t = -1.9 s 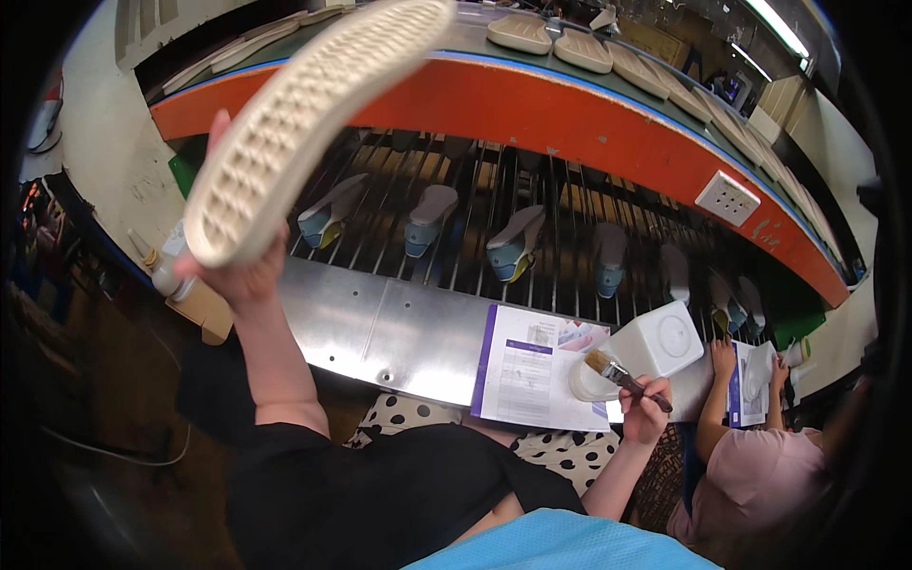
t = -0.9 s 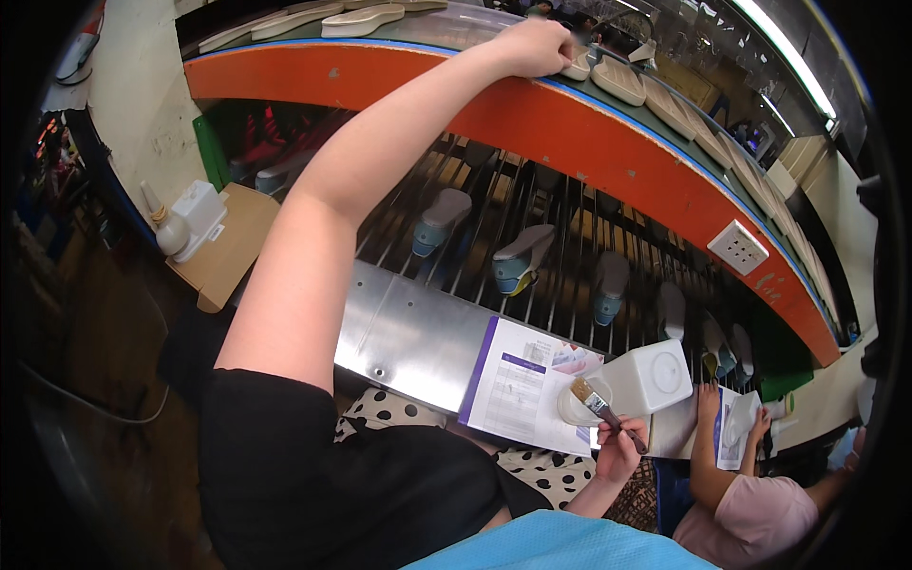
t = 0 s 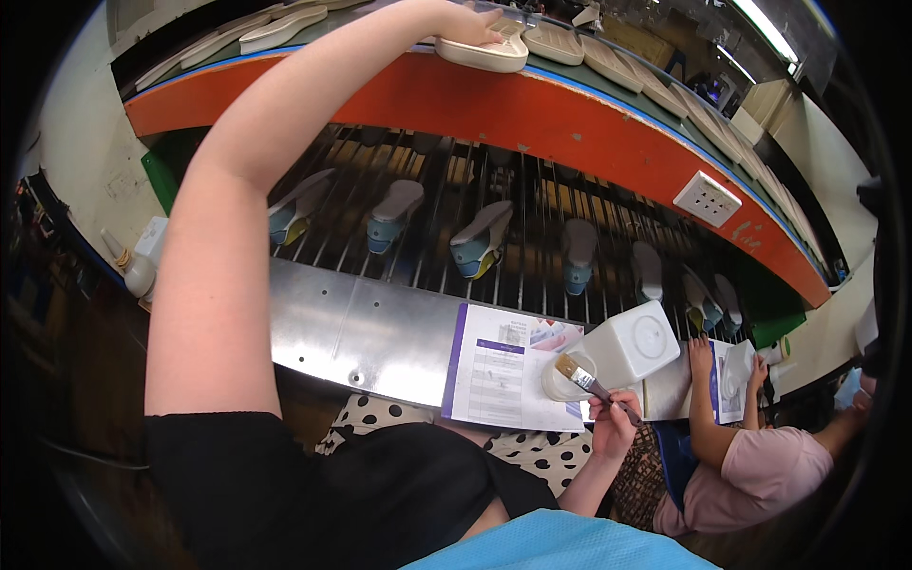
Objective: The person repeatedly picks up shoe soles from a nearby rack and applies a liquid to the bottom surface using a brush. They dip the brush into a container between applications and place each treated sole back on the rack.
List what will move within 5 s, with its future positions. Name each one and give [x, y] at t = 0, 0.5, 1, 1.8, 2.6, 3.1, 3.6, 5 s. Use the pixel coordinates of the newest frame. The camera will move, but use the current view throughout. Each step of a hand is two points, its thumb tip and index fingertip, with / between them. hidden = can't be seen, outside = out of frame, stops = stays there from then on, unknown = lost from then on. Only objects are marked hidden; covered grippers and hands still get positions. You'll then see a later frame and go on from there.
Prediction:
cream rubber shoe sole: [486, 46] [467, 60] [477, 182] [484, 345] [497, 348] [499, 356] [485, 332] [473, 312]
flat brush with dark handle: [596, 389] [601, 390] [595, 394] [606, 400] [514, 383] [571, 338] [487, 416] [458, 406]
left hand: [500, 10]/[489, 6] [461, 31]/[444, 5] unknown
right hand: [614, 406]/[612, 398] [619, 407]/[618, 397] [593, 392]/[595, 389] [605, 414]/[612, 407] [514, 397]/[523, 384] [572, 348]/[576, 340] [497, 422]/[495, 415] [466, 419]/[465, 414]

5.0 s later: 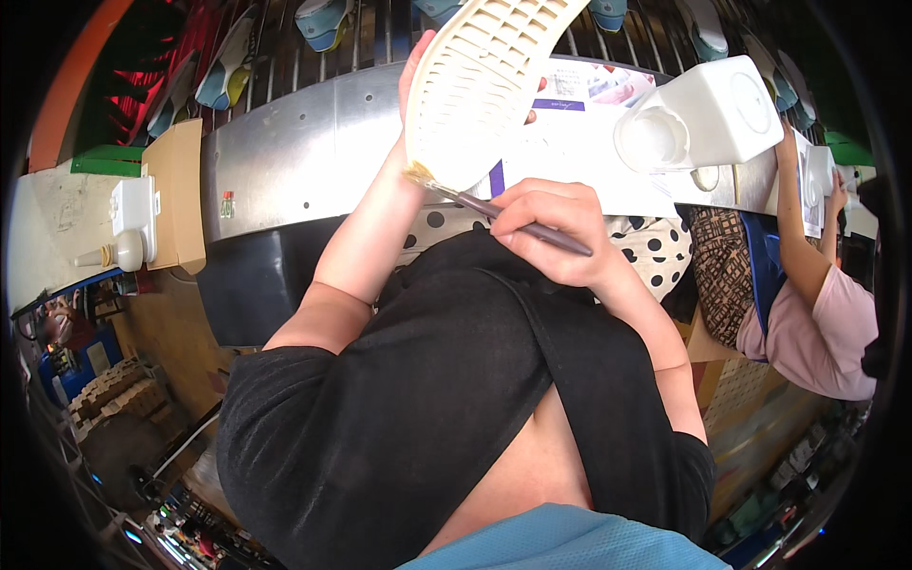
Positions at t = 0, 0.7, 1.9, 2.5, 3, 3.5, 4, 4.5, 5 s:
cream rubber shoe sole: [482, 64] [458, 73] [547, 126] [549, 131] [536, 104] [533, 117] [544, 130] [517, 92] [513, 72]
flat brush with dark handle: [493, 211] [688, 160] [618, 138] [675, 124] [586, 160] [634, 93] [650, 96] [541, 167] [542, 176]
left hand: [424, 33]/[518, 27] [428, 92]/[460, 64] [508, 91]/[569, 118] [505, 118]/[560, 137] [498, 66]/[560, 86] [497, 84]/[558, 103] [511, 98]/[568, 117] [478, 58]/[547, 68] [478, 28]/[536, 31]
right hand: [511, 228]/[506, 221] [686, 164]/[686, 155] [625, 151]/[630, 141] [669, 113]/[682, 115] [585, 169]/[592, 165] [645, 119]/[638, 109] [634, 107]/[635, 97] [562, 173]/[558, 170] [558, 207]/[550, 204]

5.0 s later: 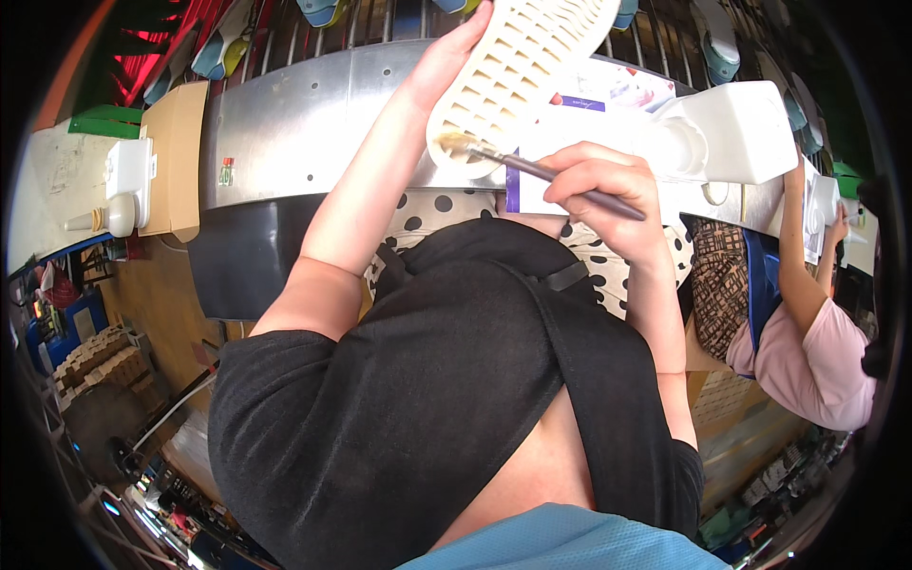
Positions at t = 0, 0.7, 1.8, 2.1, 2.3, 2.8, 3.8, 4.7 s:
cream rubber shoe sole: [522, 60] [458, 81] hidden hidden hidden hidden hidden hidden
cream rubber shoe sole: hidden hidden hidden hidden hidden [525, 94] [557, 119] [575, 130]
flat brush with dark handle: [542, 172] [682, 187] [724, 174] [728, 191] [727, 180] [698, 189] [690, 179] [702, 112]
left hand: [488, 8]/[551, 18] [339, 62]/[442, 38] unknown
right hand: [556, 207]/[547, 203] [706, 227]/[706, 223] [738, 210]/[742, 199] [739, 217]/[741, 208] [734, 202]/[736, 193] [698, 186]/[699, 181] [709, 212]/[704, 203] [706, 123]/[710, 119]

